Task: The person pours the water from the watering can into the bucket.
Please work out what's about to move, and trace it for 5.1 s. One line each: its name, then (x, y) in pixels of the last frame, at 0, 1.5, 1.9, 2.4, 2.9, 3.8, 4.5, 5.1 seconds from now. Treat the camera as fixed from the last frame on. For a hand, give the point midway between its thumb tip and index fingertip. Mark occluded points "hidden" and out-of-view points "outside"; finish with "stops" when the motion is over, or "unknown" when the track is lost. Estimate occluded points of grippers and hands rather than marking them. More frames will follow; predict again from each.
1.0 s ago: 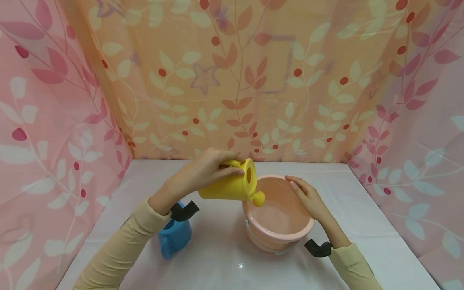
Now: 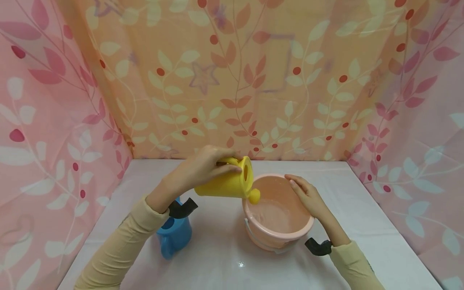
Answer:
yellow watering can: (225, 179) (220, 177) (217, 179) (214, 180) (210, 180) (195, 177) (170, 173) (157, 169)
left hand: (241, 169) (234, 167) (228, 169) (224, 166) (217, 167) (187, 164) (149, 163) (132, 165)

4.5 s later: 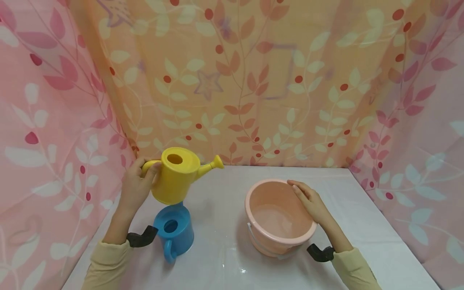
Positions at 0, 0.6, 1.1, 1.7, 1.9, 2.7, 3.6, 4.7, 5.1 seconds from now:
yellow watering can: (175, 176) (163, 171) (155, 173) (149, 178) (148, 178) (150, 185) stops
left hand: (156, 165) (139, 167) (129, 173) (125, 180) (126, 181) (129, 187) (129, 189) stops

